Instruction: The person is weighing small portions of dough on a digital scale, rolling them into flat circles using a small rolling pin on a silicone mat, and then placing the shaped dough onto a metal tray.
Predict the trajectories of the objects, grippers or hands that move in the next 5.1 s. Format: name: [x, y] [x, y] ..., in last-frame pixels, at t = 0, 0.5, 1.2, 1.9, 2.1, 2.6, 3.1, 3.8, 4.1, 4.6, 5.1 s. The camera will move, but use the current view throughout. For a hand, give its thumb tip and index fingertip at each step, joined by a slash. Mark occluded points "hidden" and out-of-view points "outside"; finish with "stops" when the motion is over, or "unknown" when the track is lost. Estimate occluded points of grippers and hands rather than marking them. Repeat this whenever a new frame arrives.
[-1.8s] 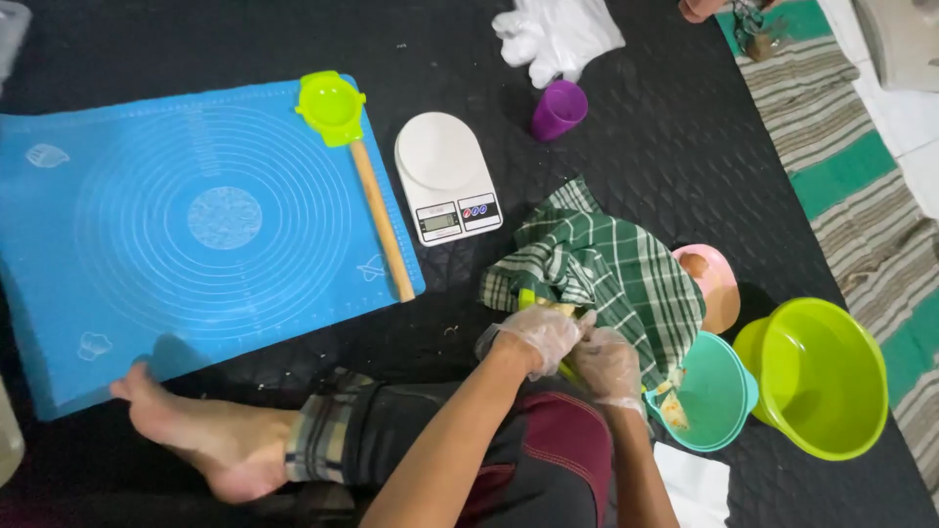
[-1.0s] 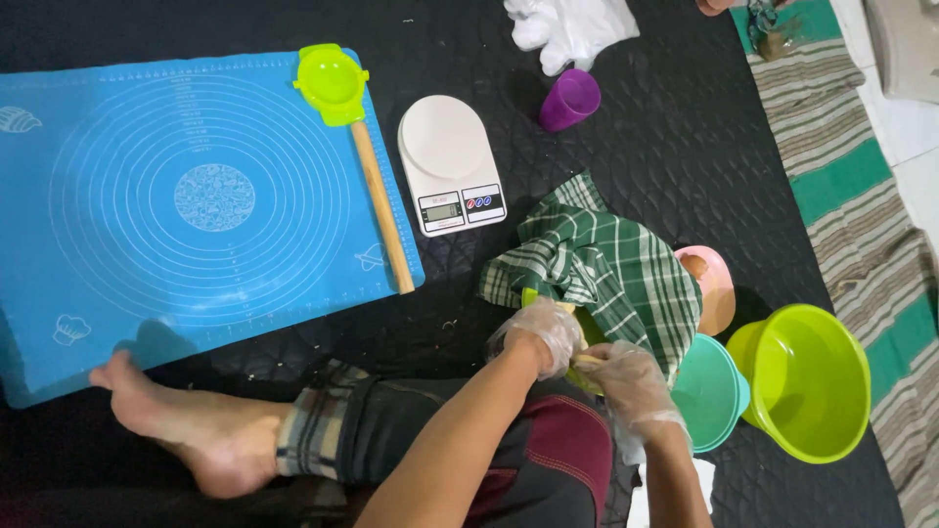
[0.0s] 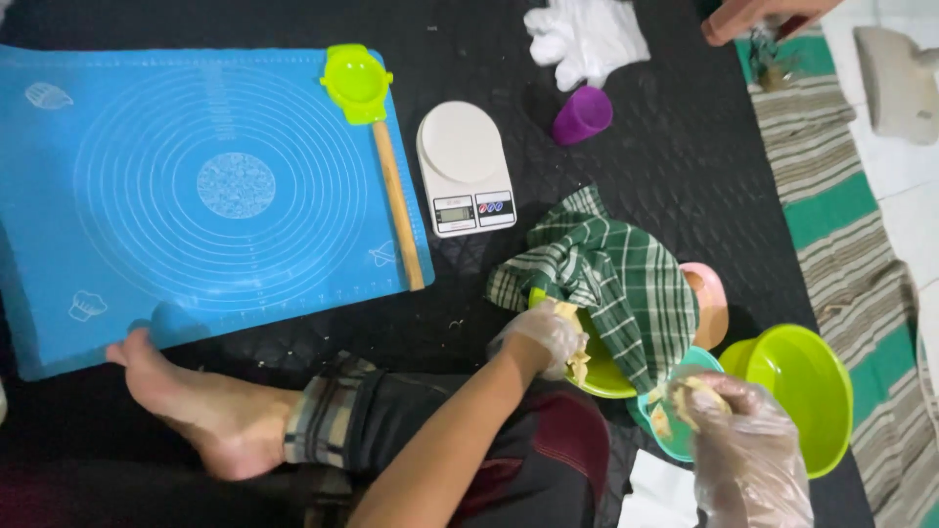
small portion of pale yellow dough: [700, 396] [472, 363] [354, 329] [356, 317] [358, 327] [439, 226] [476, 149] stops
left hand: [567, 361]/[571, 351] [439, 370]/[463, 353] [330, 334]/[333, 319] [326, 320]/[327, 306] [345, 324]/[340, 306] [338, 312]/[336, 304] [329, 308]/[331, 297] [358, 338]/[356, 323] [446, 353]/[451, 339] [576, 340]/[581, 338] [559, 344]/[565, 346]
right hand: [693, 391]/[689, 390] [471, 378]/[472, 352] [301, 351]/[322, 324] [336, 330]/[351, 306] [332, 338]/[347, 325] [422, 234]/[436, 216] [457, 186]/[486, 173] [571, 348]/[582, 348] [575, 359]/[573, 343] [593, 357]/[593, 349] [610, 363]/[602, 340]

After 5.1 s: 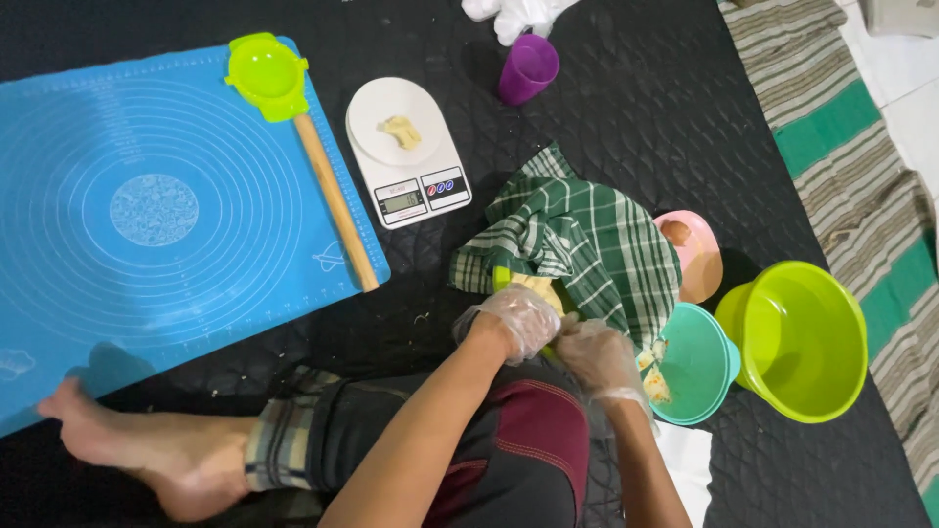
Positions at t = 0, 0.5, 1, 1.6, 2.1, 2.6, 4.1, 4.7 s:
tiny pinch of dough: hidden [584, 385] [515, 300] [397, 118] hidden hidden hidden hidden
left hand: [518, 332]/[525, 332] [537, 347]/[544, 336] [382, 368]/[432, 336] [264, 430]/[283, 374] [177, 438]/[247, 370] [19, 401]/[156, 342] [412, 135]/[422, 113] [393, 144]/[408, 128]
right hand: [586, 339]/[575, 316] [574, 374]/[574, 393] [540, 310]/[511, 313] [411, 107]/[420, 109] [502, 141]/[507, 131] [526, 191]/[531, 179] [418, 121]/[420, 131] [443, 102]/[443, 108]

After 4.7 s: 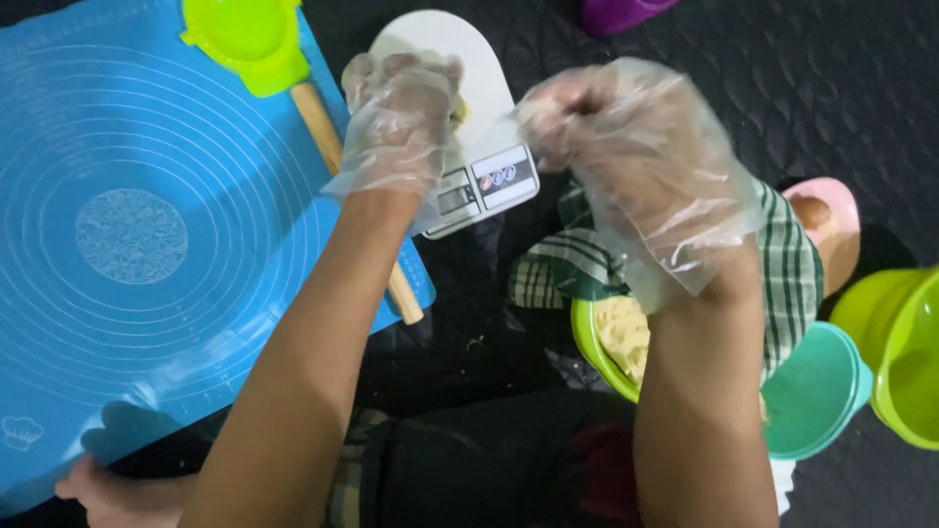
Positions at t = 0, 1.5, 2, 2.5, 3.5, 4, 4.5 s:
tiny scrap of dough: hidden hidden hidden hidden [572, 88] [635, 106] [617, 169]
left hand: [428, 120]/[448, 93] [182, 410]/[172, 393] [153, 451]/[233, 374] [437, 141]/[459, 118] [420, 144]/[457, 96] [267, 469]/[256, 426] [255, 400]/[271, 362]
right hand: [527, 129]/[528, 141] [602, 174]/[586, 160] [514, 140]/[499, 140] [466, 131]/[486, 138] [564, 93]/[562, 97] [643, 110]/[625, 140] [628, 189]/[646, 201]

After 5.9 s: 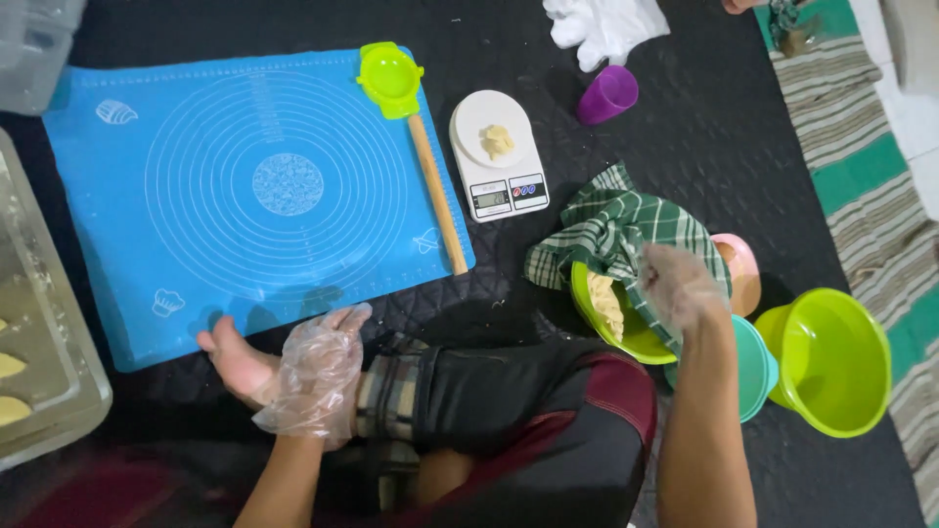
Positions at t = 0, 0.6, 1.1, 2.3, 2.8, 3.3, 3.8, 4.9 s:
green checkered towel: [624, 239] [624, 239] [624, 239] [645, 241] [634, 243] [632, 263] [640, 262] [640, 262]
left hand: [364, 331]/[365, 305] [371, 319]/[365, 311] [373, 309]/[363, 302] [609, 255]/[594, 262] [596, 290]/[608, 285] [575, 317]/[587, 312] [445, 375]/[475, 330] [443, 379]/[464, 353]
right hand: [649, 248]/[634, 254] [637, 313]/[636, 305] [620, 314]/[619, 308] [627, 298]/[642, 285] [653, 308]/[659, 280] [635, 395]/[625, 388] [605, 277]/[583, 263] [528, 230]/[516, 200]

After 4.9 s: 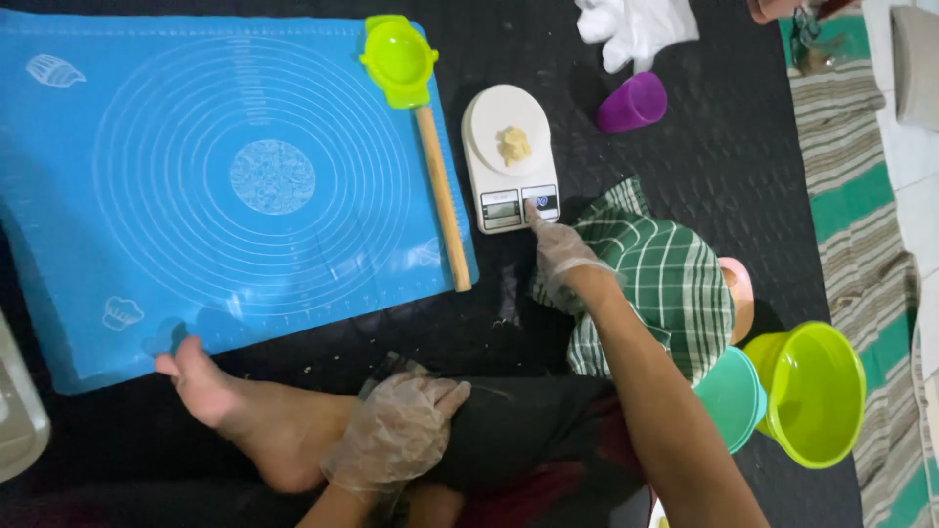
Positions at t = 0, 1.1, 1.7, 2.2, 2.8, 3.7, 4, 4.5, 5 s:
small portion of pale yellow dough: [514, 144] [520, 160] [366, 425] [347, 469] [322, 476] [367, 418] [344, 426] [367, 421] [359, 418]
left hand: [443, 418]/[467, 389] [449, 420]/[469, 393] [364, 426]/[343, 374] [380, 468]/[368, 424] [330, 430]/[352, 403] [377, 421]/[353, 380] [346, 406]/[241, 385] [380, 419]/[354, 379] [240, 395]/[188, 375]
right hand: [543, 254]/[531, 217] [522, 160]/[513, 150] [376, 423]/[375, 359] [390, 447]/[348, 414] [313, 482]/[320, 419] [428, 402]/[391, 368] [345, 429]/[342, 401] [379, 411]/[373, 398] [365, 429]/[369, 420]

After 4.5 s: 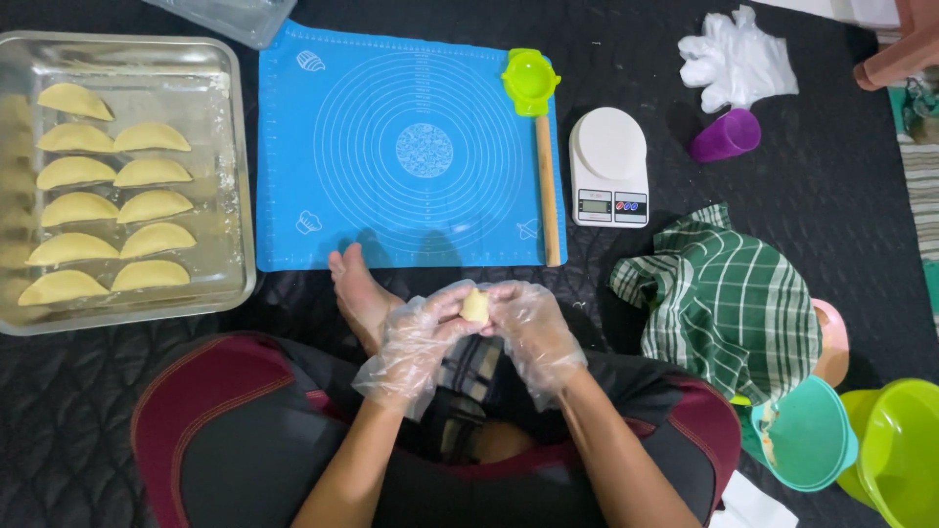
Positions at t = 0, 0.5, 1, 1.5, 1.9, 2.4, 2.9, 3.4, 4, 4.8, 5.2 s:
small portion of pale yellow dough: [474, 305] [468, 302] [474, 306] [481, 288] [469, 294] [477, 289] [479, 298] [481, 291] [472, 297] [468, 286] [477, 288]
left hand: [479, 318]/[465, 282] [383, 275]/[351, 254] [482, 320]/[469, 287] [478, 298]/[475, 283] [474, 308]/[460, 273] [483, 308]/[471, 293] [477, 306]/[464, 291] [484, 308]/[475, 299] [474, 290]/[473, 286] [465, 296]/[457, 280] [475, 294]/[469, 286]
right hand: [483, 302]/[478, 297] [473, 309]/[474, 308] [483, 319]/[483, 299] [481, 301]/[484, 290] [478, 302]/[483, 284] [484, 303]/[485, 288] [478, 300]/[483, 291] [476, 301]/[481, 286] [480, 312]/[483, 301] [460, 314]/[468, 296] [475, 300]/[481, 286]

